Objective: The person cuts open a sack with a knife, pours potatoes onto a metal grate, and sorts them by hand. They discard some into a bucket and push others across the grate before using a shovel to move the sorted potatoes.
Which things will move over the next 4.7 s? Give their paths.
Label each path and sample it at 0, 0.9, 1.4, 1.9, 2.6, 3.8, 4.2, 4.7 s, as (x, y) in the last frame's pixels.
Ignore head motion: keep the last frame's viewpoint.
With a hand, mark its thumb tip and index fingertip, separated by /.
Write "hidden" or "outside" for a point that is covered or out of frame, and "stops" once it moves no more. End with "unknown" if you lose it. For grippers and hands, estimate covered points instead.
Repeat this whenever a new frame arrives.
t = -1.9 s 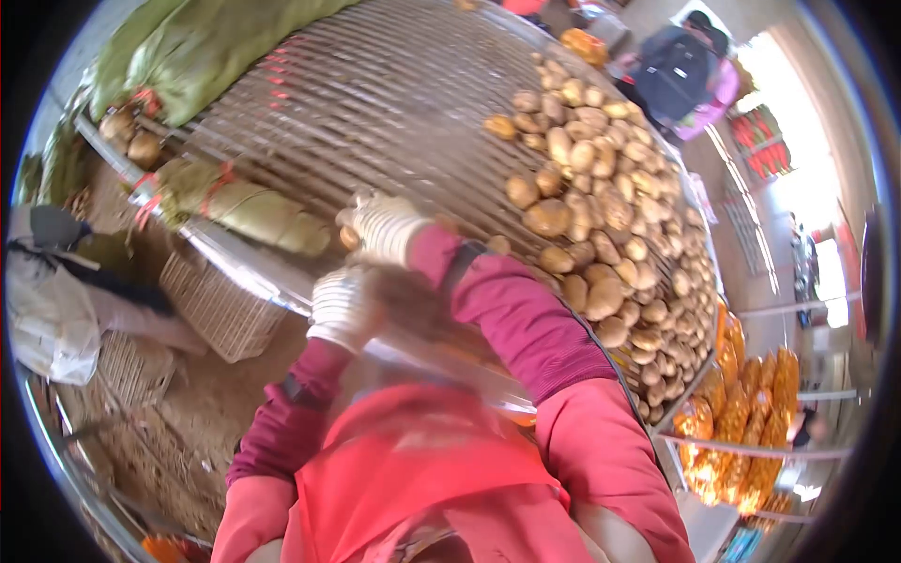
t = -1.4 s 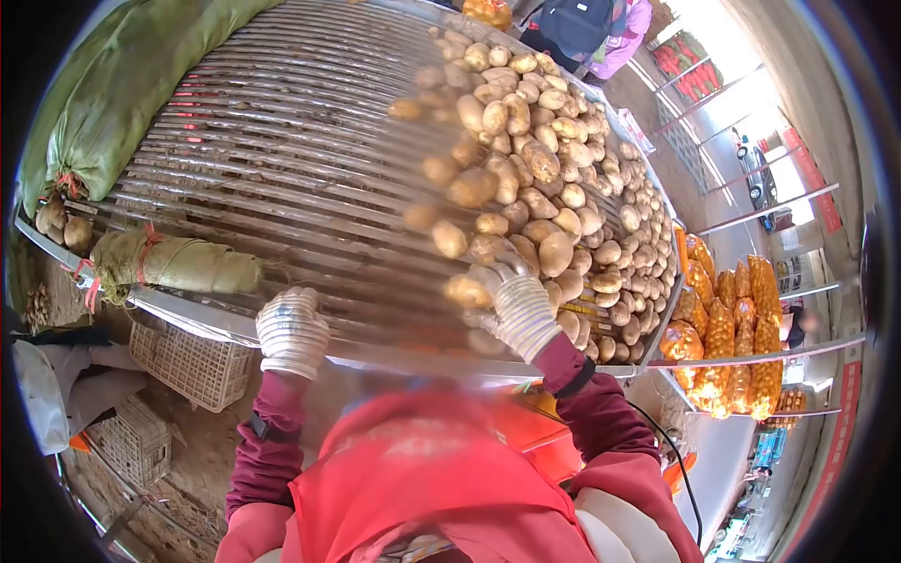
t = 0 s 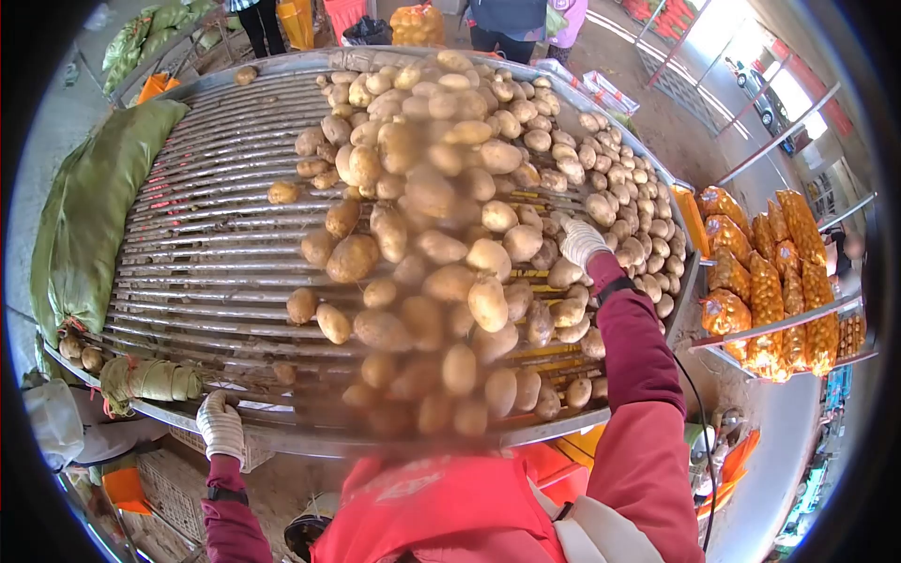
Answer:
right hand: (557, 244)/(553, 223) (561, 243)/(559, 230) (552, 315)/(556, 296) (532, 338)/(540, 315) (535, 351)/(537, 319) (576, 443)/(586, 433) (516, 370)/(531, 335) (531, 371)/(541, 338)

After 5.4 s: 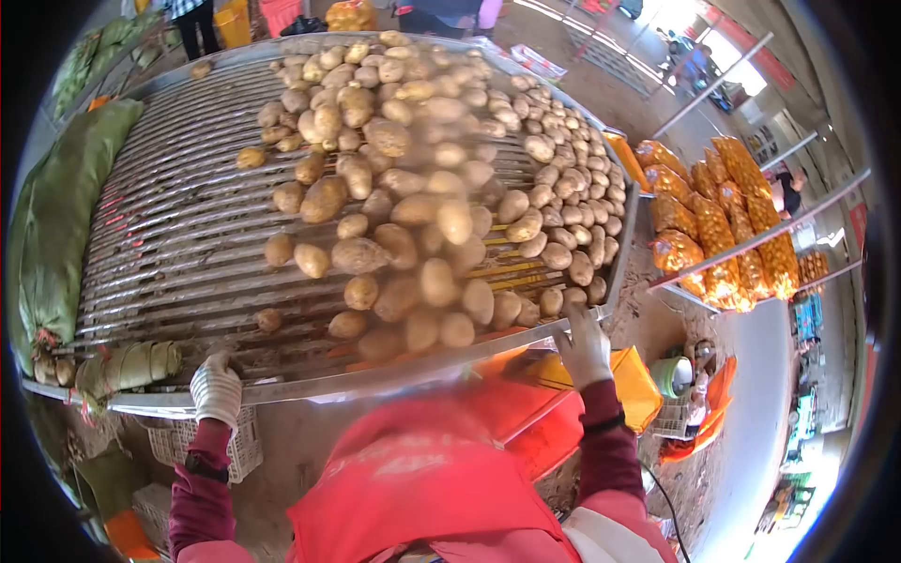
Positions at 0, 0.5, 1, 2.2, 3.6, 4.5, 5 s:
large rough-skinned potato: (360, 255) (360, 255) (360, 255) (380, 267) hidden hidden hidden
left hand: (225, 366)/(228, 362) (222, 367)/(228, 368) (221, 368)/(224, 363) (224, 368)/(228, 363) (229, 379)/(224, 367) (169, 457)/(167, 457) (167, 420)/(172, 416)
right hand: (554, 333)/(563, 312) (479, 216)/(482, 189) (393, 225)/(389, 208) (377, 244)/(365, 239) (284, 330)/(271, 311) (110, 363)/(100, 353) (120, 349)/(109, 339)

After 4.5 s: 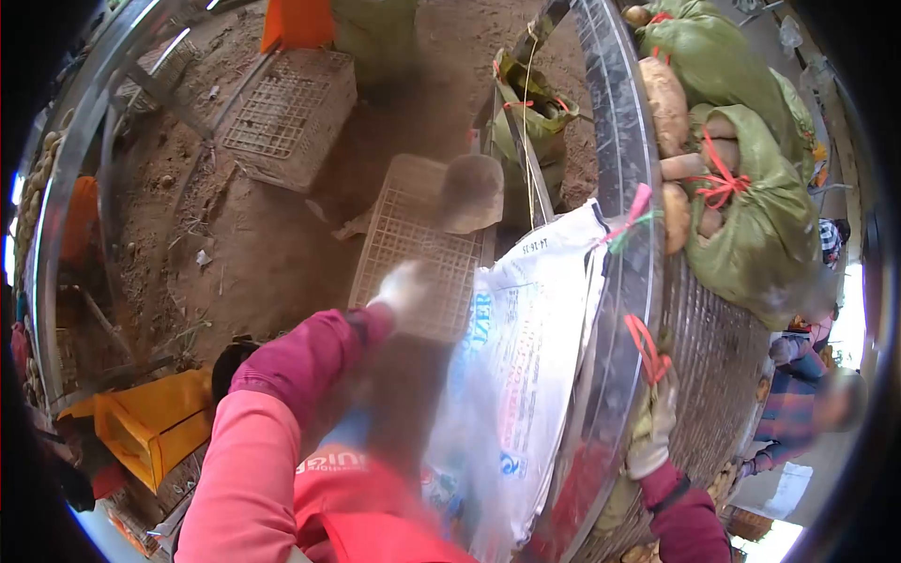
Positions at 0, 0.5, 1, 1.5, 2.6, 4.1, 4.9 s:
metal scoop shovel: (472, 194) (473, 192) (454, 184) (797, 463) (726, 518) hidden hidden
left hand: (427, 284)/(425, 267) (452, 222)/(454, 227) (390, 231)/(396, 227) (777, 408)/(770, 409) (594, 537)/(605, 529) (307, 391)/(321, 381) (696, 174)/(711, 143)
right hand: (641, 393)/(657, 366) (639, 400)/(655, 373) (634, 393)/(652, 361) (642, 410)/(675, 371) outside (607, 433)/(639, 408) (628, 441)/(639, 410)

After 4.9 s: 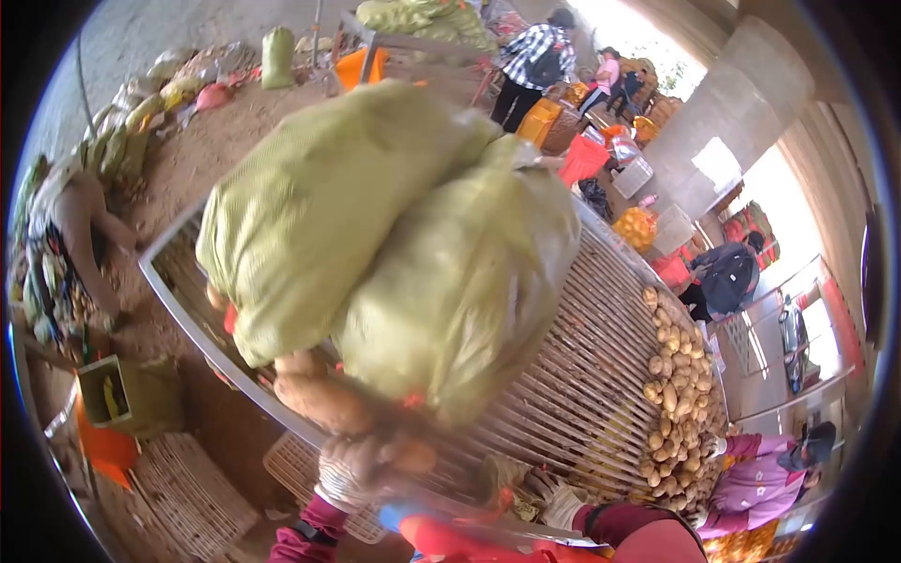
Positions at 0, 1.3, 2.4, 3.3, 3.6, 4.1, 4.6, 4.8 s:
knife with wooden handle: hidden hidden (602, 304) (582, 207) (579, 202) stops
full green woven sack: (465, 289) (465, 289) (465, 289) (465, 289) (465, 289) (465, 289) (471, 263) (469, 263)
left hand: (395, 465)/(376, 435) (360, 208)/(355, 160) stops
right hand: (531, 514)/(522, 493) (533, 473)/(532, 471) (599, 321)/(584, 324) (587, 209)/(588, 213) (588, 201)/(589, 204) (584, 198)/(590, 200) (581, 197)/(585, 203) (577, 198)/(580, 205)

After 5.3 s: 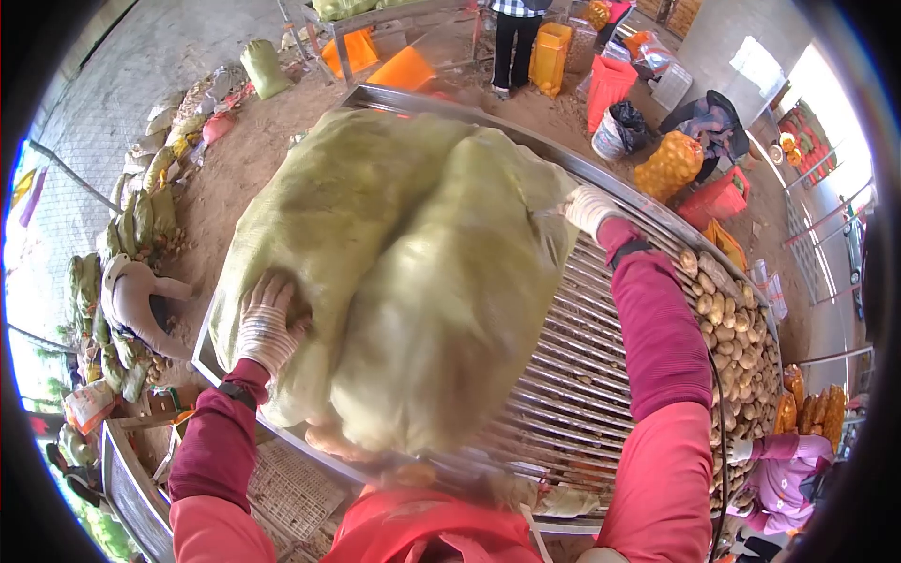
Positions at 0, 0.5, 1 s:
knife with wooden handle: (556, 210) (574, 222) (550, 218)
right hand: (561, 210)/(568, 208) (581, 218)/(592, 219) (550, 213)/(560, 207)

